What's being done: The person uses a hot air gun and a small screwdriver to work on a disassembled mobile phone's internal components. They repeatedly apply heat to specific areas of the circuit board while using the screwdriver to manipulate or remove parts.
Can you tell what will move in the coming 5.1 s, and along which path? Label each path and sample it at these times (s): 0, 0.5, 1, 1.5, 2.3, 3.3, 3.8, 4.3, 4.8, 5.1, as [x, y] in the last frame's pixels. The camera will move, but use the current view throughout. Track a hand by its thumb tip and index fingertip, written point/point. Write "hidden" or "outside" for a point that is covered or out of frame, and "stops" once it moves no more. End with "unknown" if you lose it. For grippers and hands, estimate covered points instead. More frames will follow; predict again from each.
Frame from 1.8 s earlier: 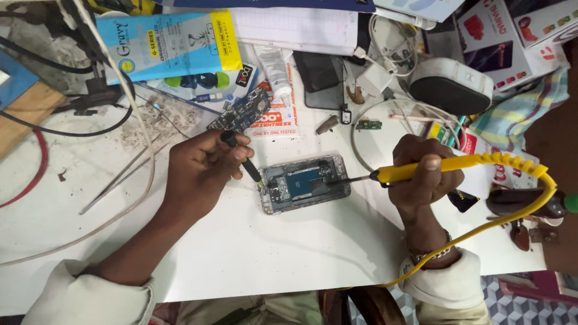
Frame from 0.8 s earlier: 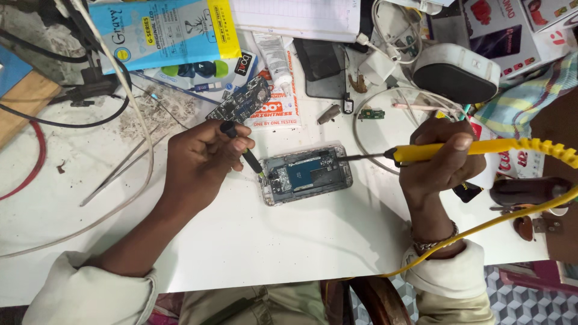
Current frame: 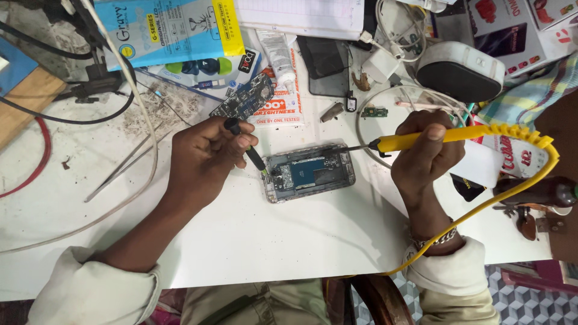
yellow soldering iron: [412, 141] [422, 141] [418, 140] [426, 145] [426, 147] [424, 147] [422, 141] [413, 136] stops
right hand: [442, 126]/[408, 130] [457, 127]/[419, 135] [449, 118]/[413, 131] [466, 129]/[423, 138] [467, 132]/[423, 140] [459, 127]/[425, 143] [459, 128]/[419, 131] [448, 122]/[411, 128] [452, 121]/[416, 128] [454, 121]/[417, 129]

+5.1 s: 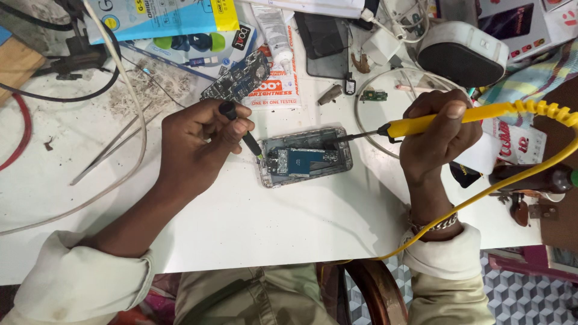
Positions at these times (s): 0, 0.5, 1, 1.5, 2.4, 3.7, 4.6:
yellow soldering iron: [422, 125] [425, 126] [421, 121] [434, 134] [426, 132] [434, 130] [433, 131]
right hand: [464, 106]/[422, 115] [468, 105]/[422, 120] [462, 103]/[421, 115] [484, 114]/[434, 123] [472, 110]/[423, 126] [481, 113]/[430, 121] [483, 110]/[432, 124]

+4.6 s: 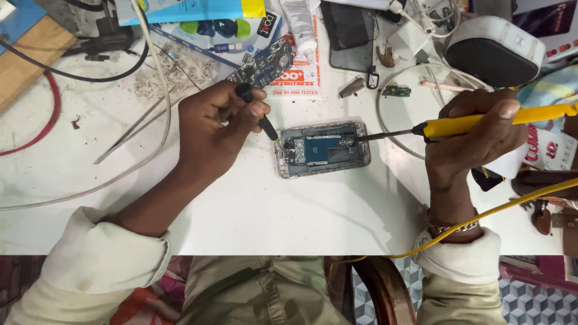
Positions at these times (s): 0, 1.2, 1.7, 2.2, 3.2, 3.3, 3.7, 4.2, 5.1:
yellow soldering iron: [459, 126] [461, 122] [454, 122] [452, 123] [448, 125] [448, 124] stops
left hand: [262, 106]/[262, 98] [258, 107]/[257, 104] [264, 113]/[265, 105] [266, 114]/[264, 107] stops
right hand: [518, 106]/[458, 119] [524, 104]/[464, 116] [516, 105]/[456, 115] [505, 105]/[450, 116] [500, 106]/[447, 118] [500, 107]/[447, 118] [501, 106]/[449, 117] [495, 101]/[447, 114] [430, 106]/[411, 115]

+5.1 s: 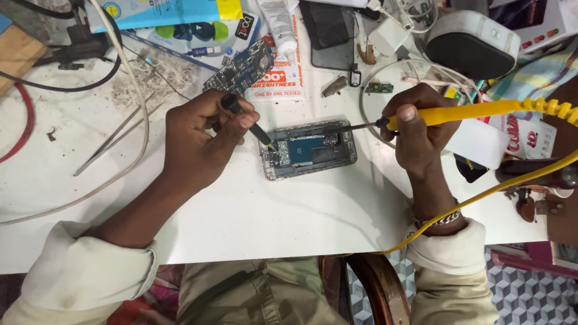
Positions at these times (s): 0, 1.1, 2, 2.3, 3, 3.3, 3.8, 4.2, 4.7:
yellow soldering iron: [424, 118] [420, 119] [427, 127] [425, 126] [424, 128] [429, 129] stops
right hand: [410, 104]/[394, 112] [399, 105]/[394, 116] [408, 109]/[403, 124] stops

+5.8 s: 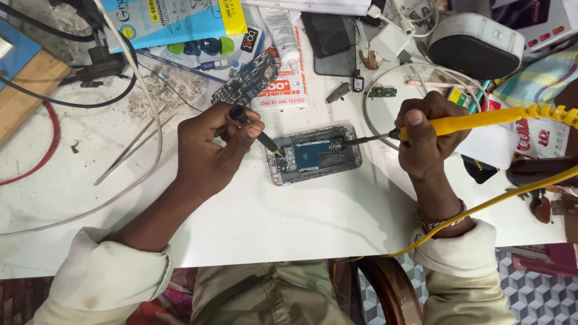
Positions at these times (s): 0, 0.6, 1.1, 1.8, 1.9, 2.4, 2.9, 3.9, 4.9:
left hand: [259, 127]/[255, 123] [259, 127]/[255, 123] [260, 127]/[256, 124] [265, 135]/[261, 128] [268, 138]/[263, 129] [267, 140]/[261, 129] [274, 148]/[270, 139] [263, 142]/[270, 140] [262, 140]/[258, 140]
right hand: [416, 110]/[411, 127] [416, 110]/[412, 128] [413, 112]/[409, 127] [409, 110]/[406, 126] [410, 111]/[405, 126] [406, 112]/[403, 124] [408, 112]/[404, 124] [404, 112]/[404, 127] [403, 111]/[404, 127]

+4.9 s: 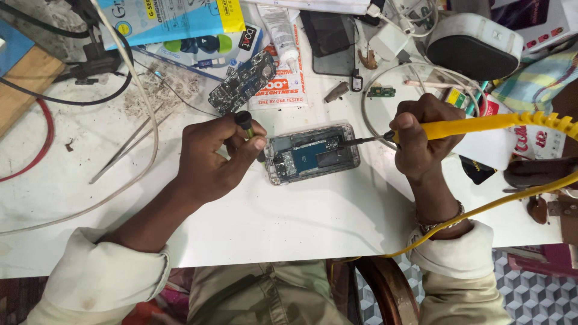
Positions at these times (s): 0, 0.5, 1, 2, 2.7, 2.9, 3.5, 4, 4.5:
yellow soldering iron: [431, 131] [431, 131] [433, 131] [442, 136] [443, 136] [443, 137] [437, 138] [444, 138] [445, 132]
small black and green screwdriver: [252, 137] [255, 140] [253, 141] [271, 167] [272, 168] [274, 172] [269, 169] stops
blue L-shaped phone circuit board: [307, 157] [307, 157] [307, 157] [318, 158] [320, 161] [320, 162] [317, 159] stops
left hand: [262, 139]/[257, 139] [266, 142]/[262, 142] [262, 141]/[263, 138] [289, 186]/[283, 148] [290, 196]/[281, 142] [290, 192]/[286, 148] [279, 184]/[277, 148] [277, 173]/[275, 149] [274, 174]/[275, 146]
right hand: [404, 111]/[405, 127] [404, 111]/[405, 126] [406, 113]/[404, 125] [407, 118]/[415, 135] [404, 117]/[423, 139] [404, 117]/[421, 138] [406, 119]/[413, 137] [415, 119]/[413, 132] [415, 111]/[420, 132]

